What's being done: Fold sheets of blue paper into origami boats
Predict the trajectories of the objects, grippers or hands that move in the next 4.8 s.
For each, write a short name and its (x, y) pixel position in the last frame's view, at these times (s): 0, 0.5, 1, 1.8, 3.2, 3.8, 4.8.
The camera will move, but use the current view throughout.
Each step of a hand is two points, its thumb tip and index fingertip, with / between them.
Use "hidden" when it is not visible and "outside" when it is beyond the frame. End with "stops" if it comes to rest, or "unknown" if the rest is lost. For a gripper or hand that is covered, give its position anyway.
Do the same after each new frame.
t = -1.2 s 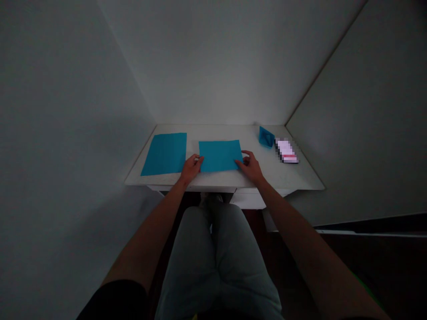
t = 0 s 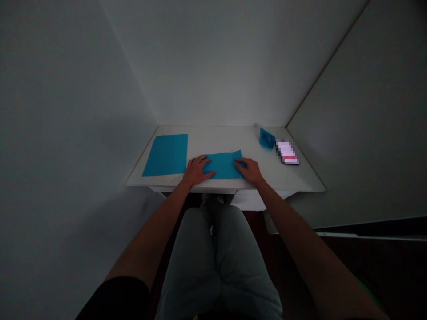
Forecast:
blue paper sheet: (223, 165) (235, 157) (228, 155) (221, 158) (221, 173) stops
left hand: (213, 172)/(210, 160) (212, 168)/(205, 154) (211, 167)/(205, 150) (213, 168)/(215, 163) (216, 176)/(215, 167) (216, 177)/(216, 167) (215, 172)/(215, 160)
right hand: (235, 164)/(234, 161) (252, 157)/(254, 152) (235, 169)/(233, 166) (229, 171)/(224, 167) (225, 171)/(229, 158) (228, 167)/(229, 157) (229, 166)/(227, 167)

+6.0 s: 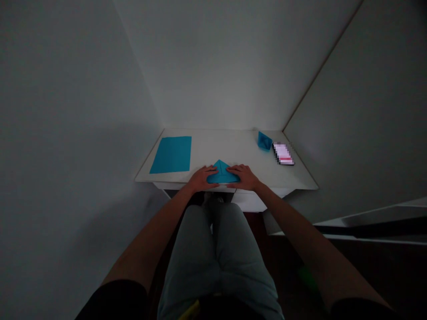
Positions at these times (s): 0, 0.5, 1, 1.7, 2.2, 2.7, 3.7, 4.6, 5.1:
blue paper sheet: (222, 173) (222, 173) (221, 174) (220, 175) (226, 169) (226, 174) (227, 181) stops
left hand: (219, 185)/(219, 172) (216, 183)/(219, 176) (212, 171)/(212, 171) (210, 186)/(213, 175) (212, 168)/(209, 171) (211, 173)/(212, 164) (214, 180)/(209, 168) (214, 179)/(214, 168) (216, 176)/(213, 173)
right hand: (227, 186)/(225, 171) (228, 182)/(226, 173) (232, 174)/(229, 171) (229, 187)/(226, 174) (242, 170)/(242, 171) (239, 171)/(237, 164) (242, 179)/(241, 168) (240, 179)/(240, 173) (241, 180)/(242, 176)

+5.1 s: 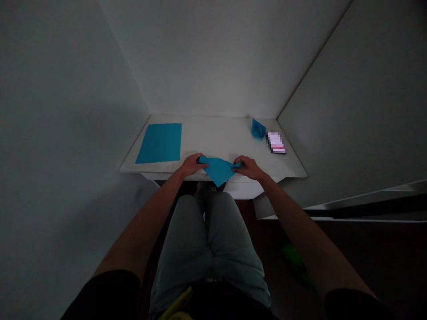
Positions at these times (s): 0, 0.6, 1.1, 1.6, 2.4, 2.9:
blue paper sheet: (219, 170) (220, 172) (220, 169) (222, 157) (219, 159) (219, 159)
right hand: (233, 169)/(234, 164) (236, 172)/(233, 168) (234, 168)/(234, 167) (235, 160)/(238, 160) stops

